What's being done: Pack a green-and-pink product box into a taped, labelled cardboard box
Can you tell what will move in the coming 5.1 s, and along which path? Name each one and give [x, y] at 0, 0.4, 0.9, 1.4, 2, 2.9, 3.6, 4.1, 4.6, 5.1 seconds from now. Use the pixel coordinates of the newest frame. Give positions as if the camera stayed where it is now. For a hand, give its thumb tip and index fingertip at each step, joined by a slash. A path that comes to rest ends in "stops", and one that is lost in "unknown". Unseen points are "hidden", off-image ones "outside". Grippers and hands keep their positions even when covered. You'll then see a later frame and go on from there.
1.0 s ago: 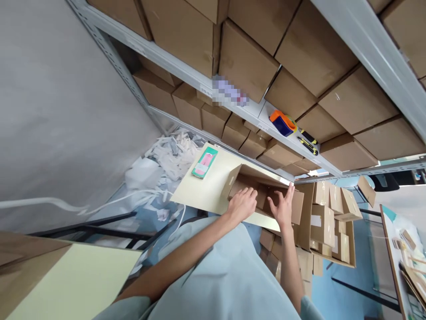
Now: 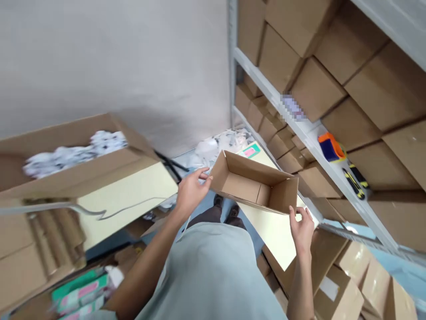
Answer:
long brown cardboard box: [253, 184] [169, 193] [46, 214] [23, 211] [49, 212] [60, 206] [54, 209] [48, 212] stops
clear plastic wad: hidden hidden hidden hidden hidden [40, 156] [76, 213] stops
left hand: [210, 178]/[209, 170] [102, 219]/[105, 212] outside outside outside outside outside outside outside outside
right hand: [291, 208]/[291, 215] [219, 190]/[229, 196] [122, 186]/[152, 185] [83, 156]/[114, 150] [40, 176]/[48, 171] outside [70, 184]/[82, 187] outside [14, 176]/[16, 167] [2, 164]/[15, 164]

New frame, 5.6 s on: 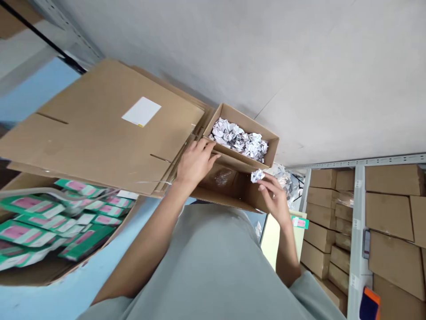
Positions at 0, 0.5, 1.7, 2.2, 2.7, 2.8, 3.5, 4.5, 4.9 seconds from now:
long brown cardboard box: [230, 182] [230, 181] [239, 179] [234, 181] [230, 185] [231, 184] [226, 178] [299, 274] [300, 282]
crumpled white paper: [257, 176] [231, 179] stops
crumpled white paper: hidden hidden [269, 160] [240, 163] [208, 166] stops
left hand: [218, 154]/[217, 144] [218, 152]/[216, 143] [219, 153]/[220, 144] [218, 154]/[219, 145] [200, 160]/[197, 139] [192, 171]/[186, 151] [212, 180]/[206, 158] [316, 271]/[313, 255] [322, 276]/[320, 265]
right hand: [261, 184]/[254, 179] [265, 173]/[260, 172] [257, 162]/[262, 152] [246, 183]/[247, 174] [271, 197]/[276, 199] [271, 200]/[275, 201] [274, 219]/[273, 217] outside outside

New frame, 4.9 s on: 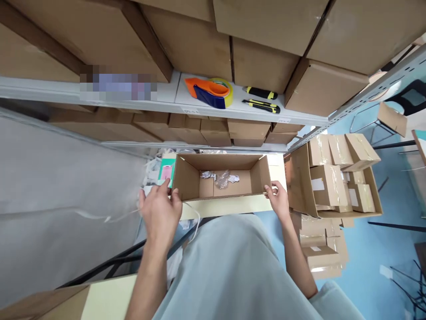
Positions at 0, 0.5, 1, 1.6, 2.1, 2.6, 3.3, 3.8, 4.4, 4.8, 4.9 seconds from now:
long brown cardboard box: [222, 177] [232, 179] [218, 175] [218, 175] [218, 175] [218, 175] [218, 175] [205, 179] [205, 186] stops
green-and-pink product box: [166, 172] [166, 172] [163, 173] [122, 148] [204, 182] [218, 176] [203, 182] [165, 192] stops
left hand: [175, 189]/[174, 179] [146, 198]/[136, 190] [178, 184]/[161, 179] [143, 172]/[136, 157] [189, 190]/[205, 170] [219, 177]/[219, 171] [204, 182]/[211, 173] [169, 195]/[167, 187] [186, 206]/[199, 195] [196, 189]/[191, 180] [196, 183]/[176, 172]
right hand: [265, 184]/[267, 186] [250, 183]/[263, 177] [198, 198]/[217, 189] [205, 175]/[219, 165] [235, 188]/[229, 169] [233, 183]/[230, 172] [231, 184]/[233, 175] [255, 186]/[262, 181] [245, 190]/[245, 186] [235, 191]/[238, 182] [235, 185]/[242, 171]

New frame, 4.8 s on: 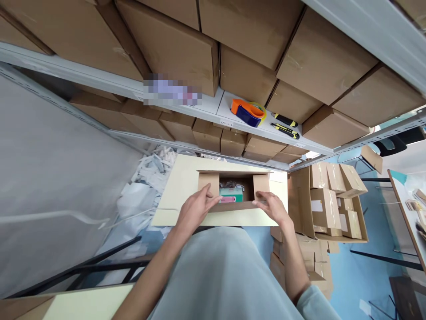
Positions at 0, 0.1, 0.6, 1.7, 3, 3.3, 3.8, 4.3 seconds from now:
long brown cardboard box: [233, 190] [234, 191] [233, 190] [233, 189] [219, 191] stops
orange-and-blue tape dispenser: [248, 112] [248, 112] [248, 112] [248, 112] [248, 112] [241, 110] [240, 135] [226, 187]
left hand: [218, 194]/[210, 185] [219, 188]/[200, 175] [210, 193]/[210, 189] [205, 188]/[202, 182] [227, 148]/[231, 128] [239, 131]/[241, 114] [229, 158]/[232, 155] [218, 216]/[216, 219]
right hand: [253, 201]/[254, 193] [251, 195]/[258, 183] [260, 190]/[261, 186] [261, 189]/[265, 187] [252, 135]/[256, 128] [241, 119]/[245, 114] [236, 145]/[237, 144] [225, 214]/[226, 203]

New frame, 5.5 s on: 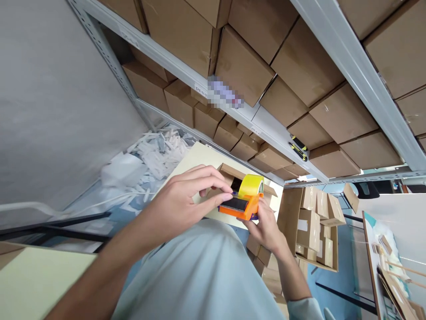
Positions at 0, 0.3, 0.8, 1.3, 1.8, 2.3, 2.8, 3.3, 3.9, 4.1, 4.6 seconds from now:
orange-and-blue tape dispenser: [243, 201] [246, 206] [268, 213] [268, 182] [258, 185] [252, 186] [253, 189] [268, 189] [292, 204] [295, 207] [288, 206]
left hand: [232, 193]/[229, 197] [234, 199]/[236, 208] [212, 179]/[205, 184] [216, 169]/[212, 176] [213, 169]/[209, 176] [213, 176]/[208, 180] [215, 178]/[213, 176] [216, 178]/[215, 175] [211, 177]/[208, 173] stops
right hand: [239, 217]/[240, 212] [241, 226]/[243, 219] [270, 226]/[272, 226] [273, 191]/[274, 194] [262, 192]/[265, 197] [256, 192]/[261, 197] [256, 195]/[260, 200] [268, 196]/[272, 203] [296, 210]/[298, 215] [298, 213]/[300, 216] [287, 210]/[291, 215]

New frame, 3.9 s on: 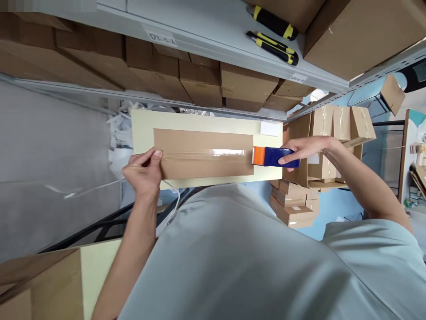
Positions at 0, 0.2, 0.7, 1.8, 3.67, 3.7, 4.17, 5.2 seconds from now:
orange-and-blue tape dispenser: [275, 156] [282, 156] [278, 153] [267, 115] [198, 11] stops
left hand: [158, 153]/[153, 148] [157, 153]/[150, 148] [156, 153]/[151, 148] [233, 139]/[239, 126] unknown
right hand: [279, 166]/[288, 167] [288, 165]/[294, 164] [276, 161]/[286, 162] [265, 128]/[273, 122] [244, 158]/[254, 147] [243, 157]/[255, 147] [256, 150]/[253, 142] unknown

